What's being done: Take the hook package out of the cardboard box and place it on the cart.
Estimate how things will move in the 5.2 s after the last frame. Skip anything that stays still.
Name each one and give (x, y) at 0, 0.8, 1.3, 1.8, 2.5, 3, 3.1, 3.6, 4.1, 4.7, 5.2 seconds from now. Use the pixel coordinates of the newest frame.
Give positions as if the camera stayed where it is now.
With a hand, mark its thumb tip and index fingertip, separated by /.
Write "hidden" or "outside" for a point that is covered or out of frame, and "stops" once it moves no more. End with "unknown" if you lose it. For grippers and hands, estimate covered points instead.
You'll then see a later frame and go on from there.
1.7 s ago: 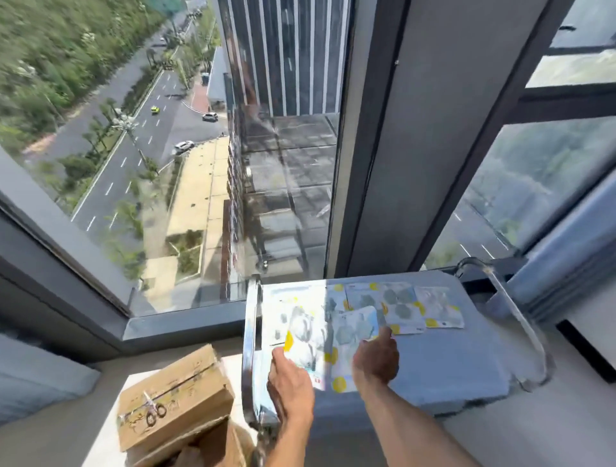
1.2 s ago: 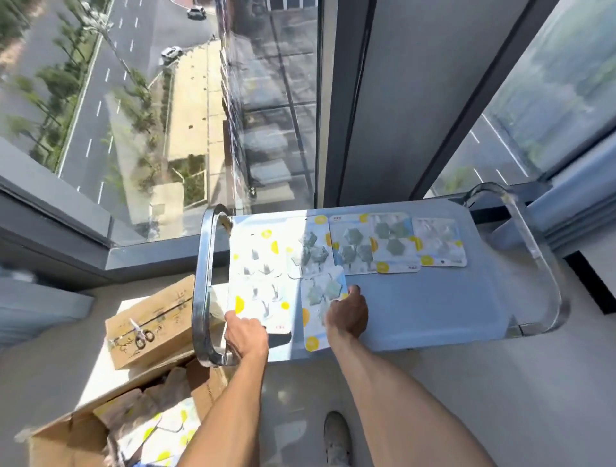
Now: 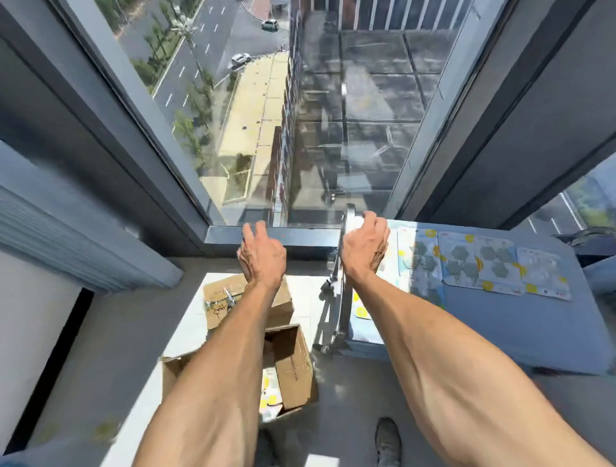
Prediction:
white oval hook package: hidden (221, 376) (221, 376) (221, 376) (229, 383) (213, 361) (219, 350) (266, 264) (479, 321) (467, 308) (465, 311)
green hexagon hook package: hidden (255, 357) (255, 357) (262, 363) (252, 366) (251, 344) (247, 340) (364, 248) (550, 324) (513, 319) (523, 318)
left hand: (267, 241)/(262, 225) (222, 382)/(225, 384) (235, 381)/(241, 383) (234, 380)/(236, 378) (224, 392)/(223, 396) (195, 375)/(199, 372) unknown
right hand: (361, 237)/(363, 218) (248, 374)/(253, 378) unknown

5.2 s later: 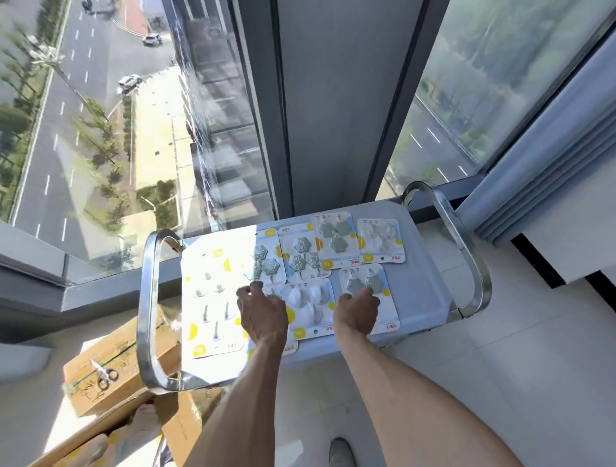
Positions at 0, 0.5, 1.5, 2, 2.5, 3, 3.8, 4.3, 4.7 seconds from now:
clear hook package: hidden hidden outside outside outside outside (244, 250) (301, 282) (301, 221)
gray-blue flower hook package: hidden hidden (123, 438) (121, 444) (112, 461) (25, 421) (262, 258) (358, 248) (391, 228)
left hand: (268, 299)/(262, 286) outside outside outside outside outside (234, 251)/(239, 245) (289, 253)/(284, 258) (312, 229)/(316, 227)
right hand: (351, 298)/(361, 294) (81, 291)/(112, 261) (129, 454)/(140, 456) (126, 451)/(135, 448) (110, 459)/(116, 456) (19, 389)/(30, 400) (266, 233)/(260, 234) (376, 252)/(375, 252) (404, 240)/(404, 240)

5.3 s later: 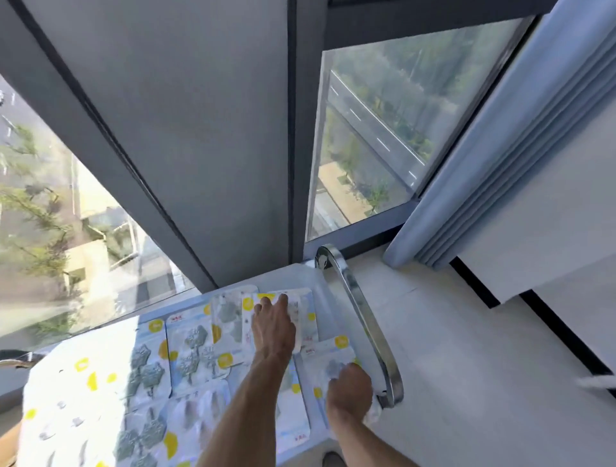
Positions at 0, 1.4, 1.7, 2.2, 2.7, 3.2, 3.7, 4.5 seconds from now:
clear hook package: (275, 318) (294, 314) stops
gray-blue flower hook package: (334, 371) (332, 391) stops
left hand: (279, 317)/(282, 306) outside outside outside outside outside outside outside
right hand: (346, 378)/(341, 374) outside outside outside outside outside outside outside

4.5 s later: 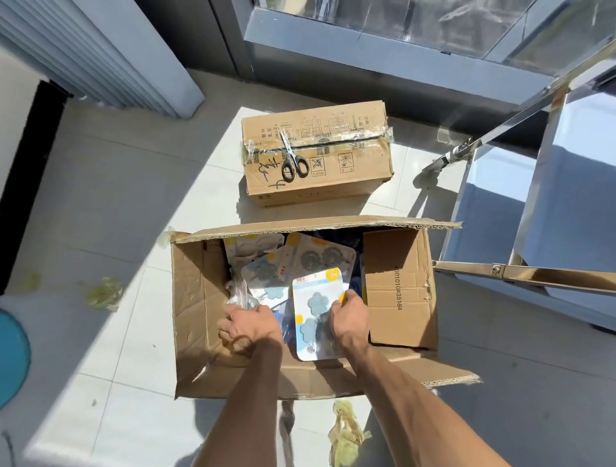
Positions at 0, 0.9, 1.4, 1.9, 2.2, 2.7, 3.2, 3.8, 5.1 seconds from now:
silver hook package: (238, 297) (254, 298) (255, 292) (257, 285) (277, 281) (352, 246) hidden outside hidden
blue flower hook package: (318, 314) (310, 312) (311, 294) (319, 294) (329, 287) (533, 299) hidden outside hidden
left hand: (259, 309)/(244, 311) (265, 301)/(258, 299) unknown
right hand: (339, 302)/(339, 303) (325, 316)/(328, 310) (328, 296)/(331, 292) (335, 301)/(345, 292) (350, 292)/(351, 275) outside/(586, 219) unknown

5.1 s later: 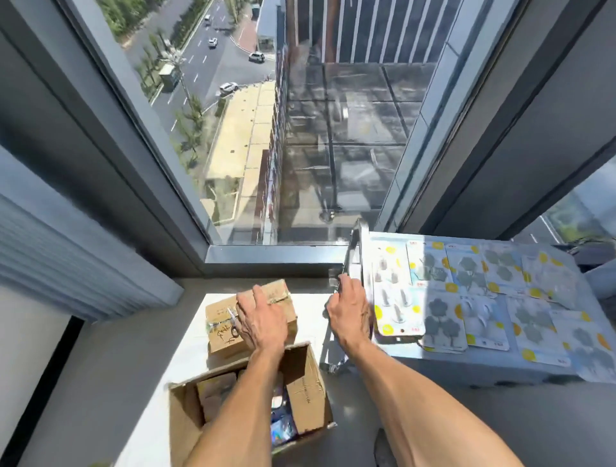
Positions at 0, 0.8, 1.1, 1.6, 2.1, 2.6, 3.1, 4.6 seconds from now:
blue sunflower hook package: hidden (216, 433) (218, 433) (223, 433) (223, 420) (224, 401) (282, 249) (394, 260)
round gray-blue hook package: hidden (252, 388) (251, 392) (251, 400) (255, 398) (260, 392) (353, 258) (427, 261)
left hand: (271, 304)/(257, 288) (227, 426)/(221, 434) unknown
right hand: (340, 294)/(339, 282) (261, 398)/(267, 392) unknown

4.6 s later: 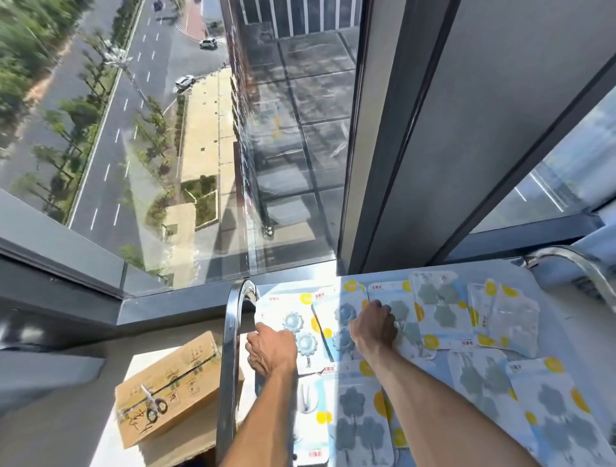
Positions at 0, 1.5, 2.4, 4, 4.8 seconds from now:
white hook package: hidden outside outside outside (205, 393)
blue cloud hook package: hidden outside outside outside (292, 400)
left hand: (278, 336)/(266, 333) outside outside outside (202, 419)/(188, 407)
right hand: (361, 315)/(375, 308) outside outside outside (338, 413)/(350, 398)

